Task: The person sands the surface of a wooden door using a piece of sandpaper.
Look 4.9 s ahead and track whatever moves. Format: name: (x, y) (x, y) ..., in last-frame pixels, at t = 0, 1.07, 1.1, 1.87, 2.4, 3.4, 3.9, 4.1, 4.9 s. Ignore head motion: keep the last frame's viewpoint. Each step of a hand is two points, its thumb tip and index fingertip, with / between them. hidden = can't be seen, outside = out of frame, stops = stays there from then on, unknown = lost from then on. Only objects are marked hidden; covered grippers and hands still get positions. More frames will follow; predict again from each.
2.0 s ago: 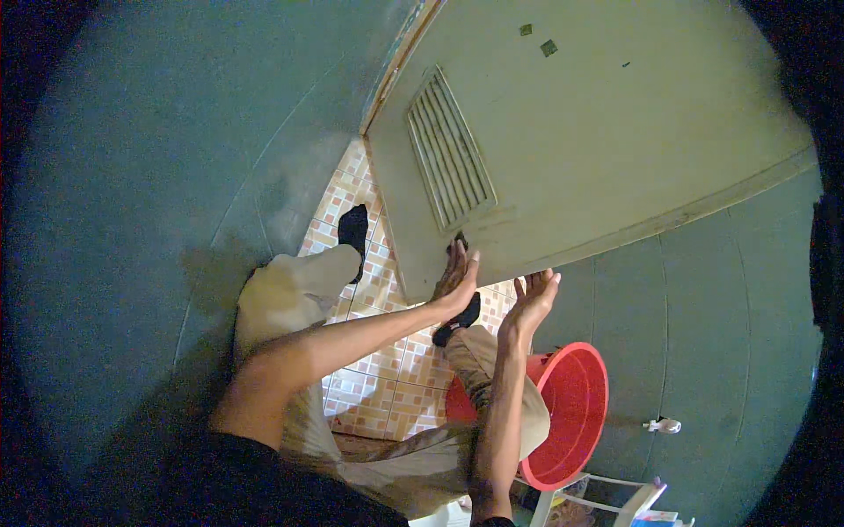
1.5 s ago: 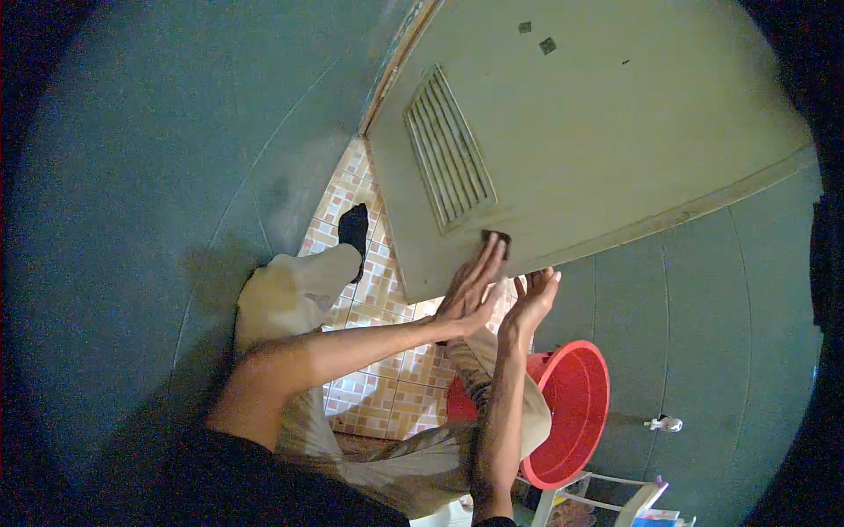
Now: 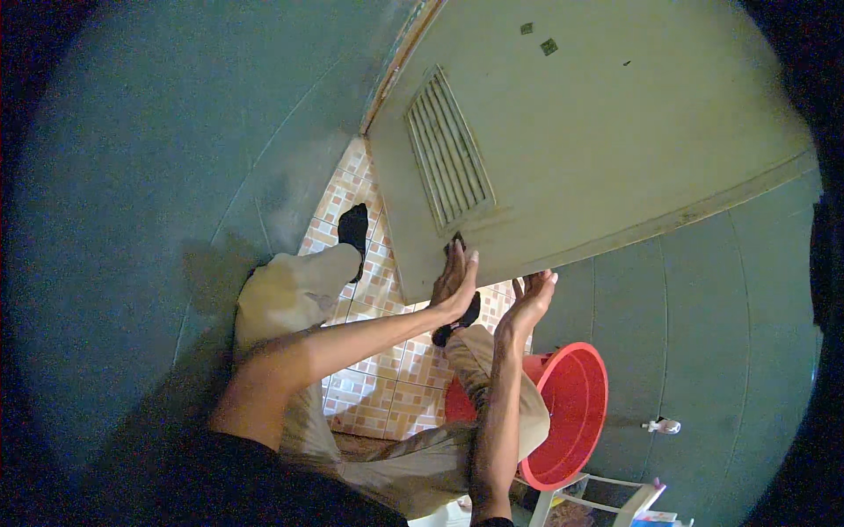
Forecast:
small dark piece of sandpaper: (455, 242) (506, 246) (502, 244) (473, 240) (463, 241) (449, 243) (459, 243) (458, 242) (481, 234)
left hand: (481, 258)/(458, 237) (509, 296)/(507, 248) (506, 292)/(502, 246) (494, 273)/(483, 236) unknown

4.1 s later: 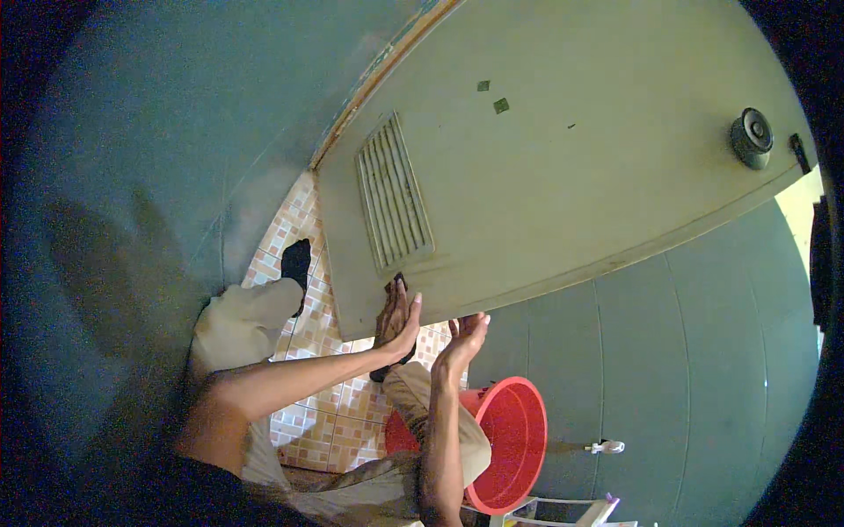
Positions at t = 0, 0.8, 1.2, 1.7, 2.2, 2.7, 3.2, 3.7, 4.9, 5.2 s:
small dark piece of sandpaper: (396, 283) (419, 276) (409, 273) (465, 285) (412, 280) (399, 281) (449, 292) (420, 283) (406, 278) (416, 280)
left hand: (419, 298)/(397, 277) (433, 310)/(420, 273) (428, 301)/(411, 270) (462, 332)/(463, 286) (437, 312)/(419, 281) (420, 302)/(405, 277) (447, 336)/(450, 294) (429, 318)/(421, 282) (413, 301)/(397, 276) (418, 324)/(412, 279)
right hand: (487, 316)/(473, 299) (487, 318)/(469, 298) (490, 318)/(471, 298) (492, 320)/(472, 301) (491, 318)/(473, 298) (488, 316)/(473, 298) (488, 319)/(470, 302) (484, 314)/(467, 299) (479, 313)/(454, 311) (464, 310)/(452, 299)

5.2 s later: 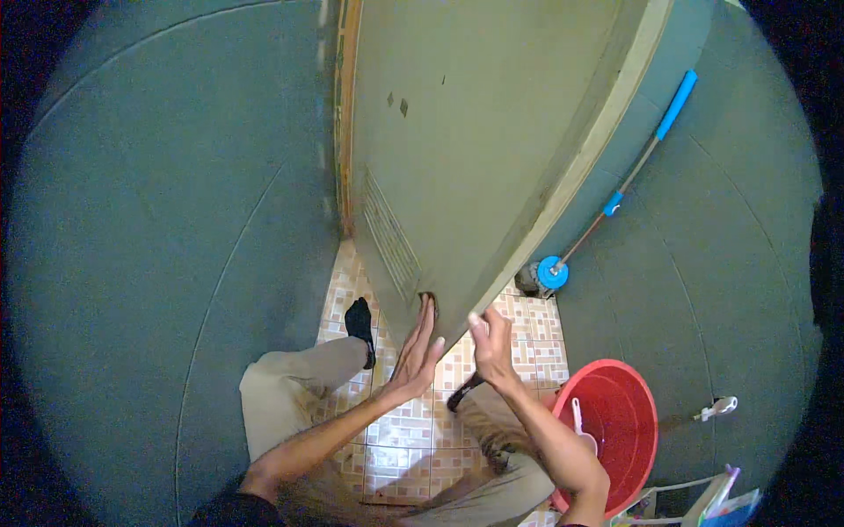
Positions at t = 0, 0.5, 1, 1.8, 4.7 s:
left hand: (442, 340)/(425, 300) (428, 330)/(414, 305) (427, 334)/(412, 303) (439, 336)/(421, 301) (436, 315)/(435, 307)
right hand: (470, 313)/(466, 305) (444, 324)/(455, 310) (443, 324)/(451, 310) (479, 312)/(490, 283) (677, 282)/(698, 227)

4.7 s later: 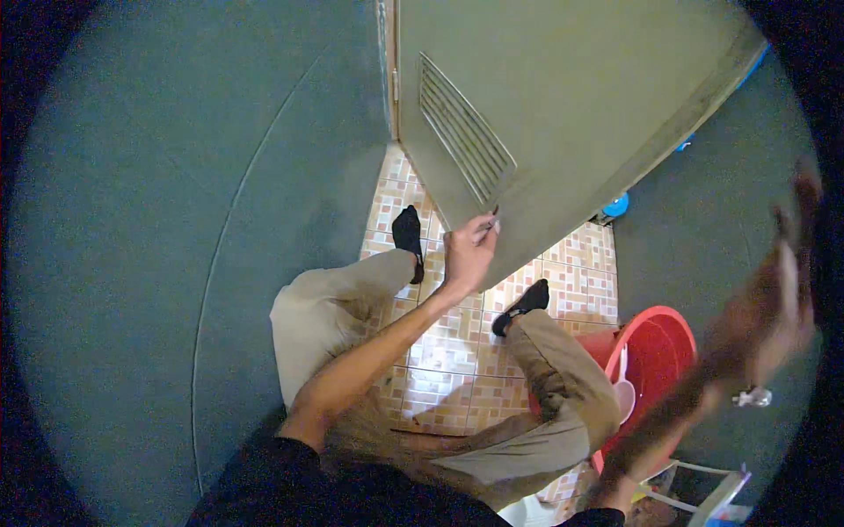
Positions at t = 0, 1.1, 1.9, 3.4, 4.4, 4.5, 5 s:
small dark piece of sandpaper: (492, 217) (482, 214) (465, 223) (502, 212) (471, 218) (466, 221) (472, 218)
left hand: (496, 228)/(493, 219) (486, 241)/(475, 210) (484, 249)/(464, 218) (514, 265)/(500, 213) (488, 255)/(473, 217) (479, 249)/(463, 220) (485, 250)/(471, 216)

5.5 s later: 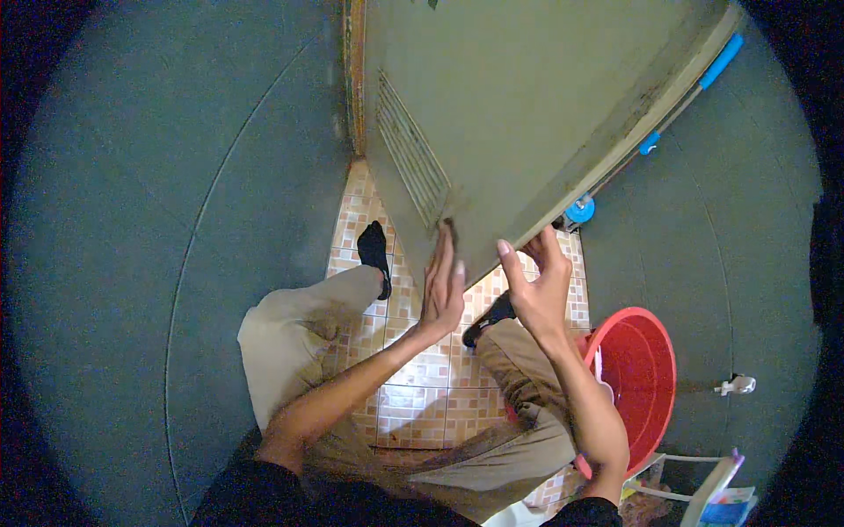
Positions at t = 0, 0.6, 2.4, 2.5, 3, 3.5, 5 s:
small dark piece of sandpaper: (447, 228) (455, 226) (454, 220) (454, 220) (468, 219) (453, 238) (446, 231)
left hand: (464, 267)/(450, 227) (467, 267)/(453, 228) (465, 255)/(445, 225) (473, 262)/(450, 221) (487, 269)/(465, 221) (469, 264)/(450, 235) (462, 262)/(443, 232)
right hand: (503, 244)/(515, 222) (530, 244)/(528, 214) (530, 252)/(535, 207) (526, 254)/(531, 209) (528, 249)/(534, 210) (526, 244)/(535, 209) (529, 255)/(528, 210)

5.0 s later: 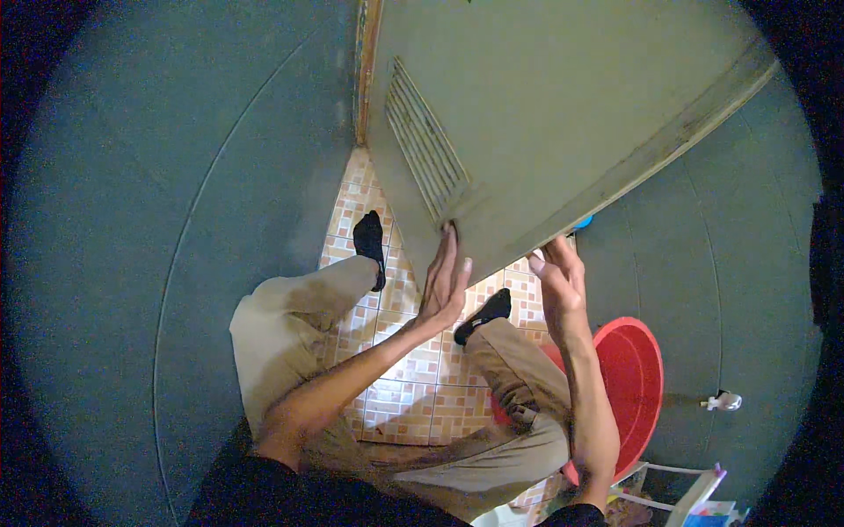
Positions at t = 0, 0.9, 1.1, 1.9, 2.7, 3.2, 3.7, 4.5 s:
small dark piece of sandpaper: (450, 228) (460, 224) (477, 225) (449, 235) (456, 230) (446, 238) (488, 221) (490, 226)
left hand: (464, 261)/(446, 228) (477, 261)/(457, 226) (490, 267)/(472, 224) (461, 250)/(453, 231) (473, 253)/(456, 228) (464, 253)/(446, 231) (504, 274)/(485, 220) (507, 283)/(488, 225)
right hand: (539, 260)/(540, 214) (542, 259)/(543, 214) (540, 260)/(543, 215) (556, 255)/(555, 207) (545, 262)/(543, 213) (547, 256)/(555, 212) (551, 256)/(557, 207) (554, 255)/(562, 210)

